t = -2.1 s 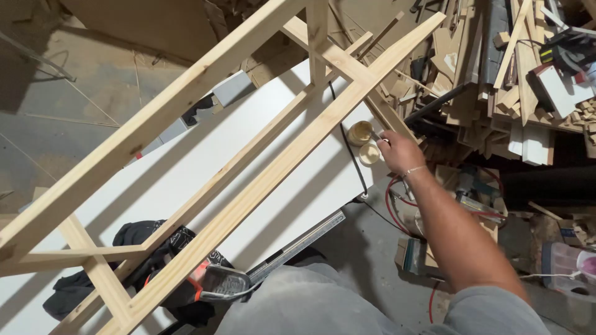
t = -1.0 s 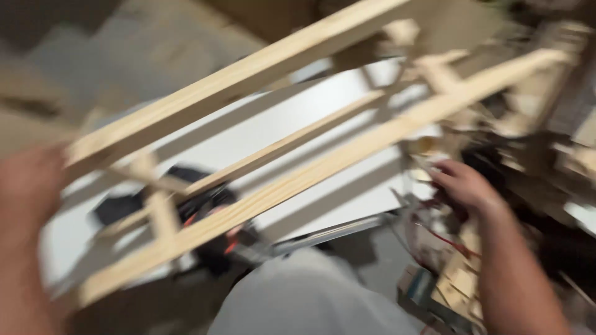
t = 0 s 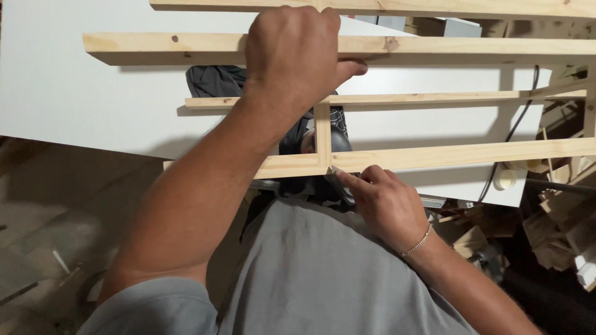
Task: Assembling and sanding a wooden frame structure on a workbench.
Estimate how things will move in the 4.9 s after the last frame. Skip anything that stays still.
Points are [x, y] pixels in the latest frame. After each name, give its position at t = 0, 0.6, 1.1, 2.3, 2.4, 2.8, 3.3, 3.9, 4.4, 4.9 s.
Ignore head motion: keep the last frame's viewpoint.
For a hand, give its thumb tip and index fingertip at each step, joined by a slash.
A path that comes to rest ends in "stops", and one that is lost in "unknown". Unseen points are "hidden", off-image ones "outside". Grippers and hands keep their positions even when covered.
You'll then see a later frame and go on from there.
left hand: [367, 71]/[320, 40] [369, 71]/[323, 43] [363, 70]/[327, 27] [365, 70]/[325, 30] [364, 70]/[327, 32] [361, 68]/[331, 25] [364, 68]/[327, 24] [366, 66]/[327, 30] [367, 67]/[322, 36] [365, 68]/[323, 37]

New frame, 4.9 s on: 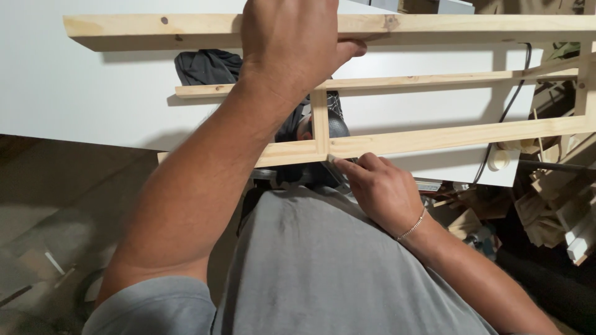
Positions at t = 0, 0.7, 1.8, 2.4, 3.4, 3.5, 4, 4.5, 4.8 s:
pine wooden frame: [417, 76] [441, 69] [417, 62] [464, 60] [422, 65] [419, 63] [415, 63] [412, 67] [407, 65]
putty knife with red and black handle: [338, 169] [357, 166] [516, 157] [490, 137] [464, 164] stops
black and orange orbital sander: [323, 134] [323, 134] [323, 134] [323, 134] [321, 152] [322, 150] [352, 204] [360, 180] [343, 172]
left hand: [363, 49]/[321, 18] [358, 44]/[308, 22] [275, 27]/[283, 15] [338, 32]/[289, 17] [330, 24]/[326, 5] [329, 9]/outside [304, 29]/[311, 13] [324, 48]/[322, 29] [325, 50]/[324, 31]
right hand: [351, 175]/[337, 163] [363, 186]/[349, 168] [490, 159]/[492, 148] [469, 135]/[466, 141] [305, 134]/[302, 122] [298, 144]/[317, 119] [353, 214]/[374, 184] [348, 207]/[383, 157] [330, 181]/[353, 144]

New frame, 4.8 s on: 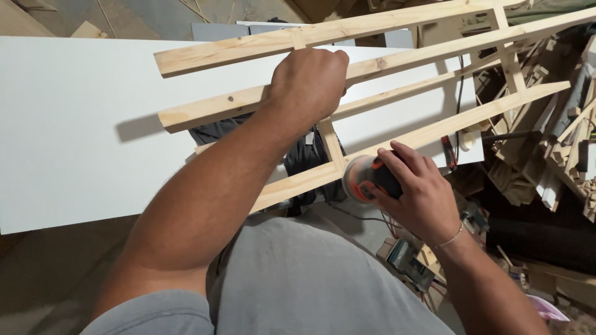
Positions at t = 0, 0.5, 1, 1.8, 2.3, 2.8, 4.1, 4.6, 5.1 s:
pine wooden frame: [405, 86] [406, 86] [405, 89] [407, 93] [407, 93] [410, 90] [413, 83] [418, 55] [452, 34]
black and orange orbital sander: [374, 179] [374, 171] [369, 172] [379, 166] [348, 176] [373, 163] [441, 183] [425, 179] [418, 177]
left hand: [338, 88]/[333, 74] [329, 89]/[333, 77] [323, 91]/[333, 81] [330, 95]/[332, 88] [341, 94]/[331, 86] [342, 93]/[328, 85] [373, 160]/[370, 113] [380, 123]/[369, 108] [393, 91]/[384, 72]
right hand: [370, 188]/[381, 153] [373, 182]/[378, 144] [371, 184]/[375, 145] [381, 178]/[390, 136] [346, 187]/[351, 150] [368, 171]/[387, 127] [451, 196]/[470, 156] [428, 184]/[445, 159] [423, 181]/[436, 158]

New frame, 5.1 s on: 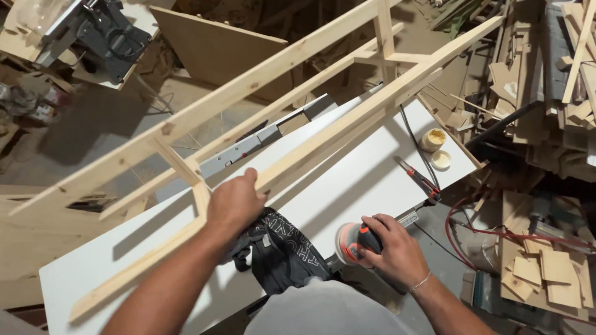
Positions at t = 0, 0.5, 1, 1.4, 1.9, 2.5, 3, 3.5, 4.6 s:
pine wooden frame: [293, 126] [310, 149] [322, 166] [318, 168] [303, 150] [319, 156] [311, 157] [304, 154] [306, 151]
black and orange orbital sander: [360, 243] [367, 242] [373, 253] [374, 254] [368, 254] [376, 248] [379, 246] [370, 247] [289, 245]
left hand: [263, 196]/[251, 185] [244, 195]/[243, 190] [257, 217]/[250, 218] [241, 212]/[240, 211] [223, 149]/[193, 165] [228, 178]/[217, 194] [218, 180]/[201, 194] [190, 181]/[164, 190] [190, 182]/[165, 192]
right hand: [359, 250]/[364, 219] [367, 251]/[372, 222] [377, 262]/[382, 233] [375, 264]/[382, 232] [376, 262]/[378, 232] [380, 253]/[382, 223] [379, 247]/[381, 219] [373, 252]/[373, 224] [309, 260]/[298, 250]

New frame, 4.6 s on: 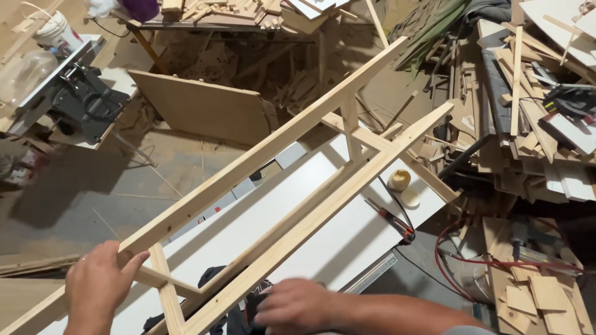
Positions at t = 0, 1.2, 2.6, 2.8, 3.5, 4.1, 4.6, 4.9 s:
pine wooden frame: [270, 205] [263, 183] [251, 221] [241, 231] [214, 259] [172, 292] [159, 298] [155, 298]
black and orange orbital sander: [261, 307] [272, 310] [272, 310] [269, 314] [279, 302] outside [246, 333] [240, 328]
left hand: [146, 253]/[119, 267] [133, 246]/[110, 261] [142, 268]/[108, 267] [145, 274]/[110, 276] [125, 287]/[97, 288] [123, 318]/[106, 315] [86, 329]/[105, 308] [121, 298]/[100, 308]
right hand: [268, 333]/[257, 322] [319, 126]/[316, 94] [287, 257]/[284, 259] [261, 331]/[255, 327] outside/[247, 302] outside outside outside

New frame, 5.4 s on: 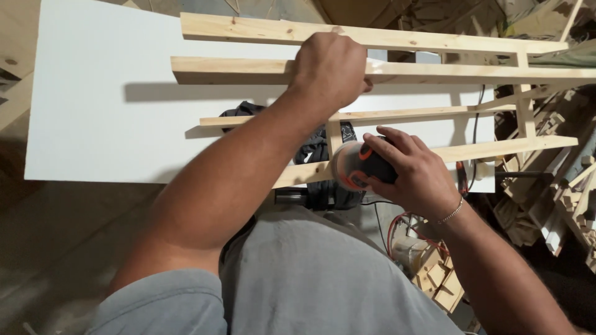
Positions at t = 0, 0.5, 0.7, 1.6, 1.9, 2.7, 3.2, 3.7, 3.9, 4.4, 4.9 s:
black and orange orbital sander: [363, 165] [354, 148] [348, 138] [362, 156] [372, 172] [348, 147] [344, 143] [343, 142] [341, 143] [341, 143] [343, 150]
left hand: [372, 87]/[345, 73] [390, 76]/[341, 69] [390, 77]/[341, 70] [389, 82]/[345, 75] [389, 80]/[349, 68] [387, 76]/[346, 56] [387, 76]/[348, 59] [386, 78]/[347, 60] [386, 78]/[346, 60] [386, 78]/[347, 60] [386, 80]/[349, 56]
right hand: [365, 180]/[367, 138] [351, 162]/[363, 112] [349, 153]/[355, 106] [361, 170]/[368, 127] [372, 189]/[375, 148] [349, 163]/[354, 118] [346, 158]/[352, 114] [344, 158]/[350, 112] [343, 160]/[348, 116] [342, 158]/[348, 112] [344, 166]/[349, 120]

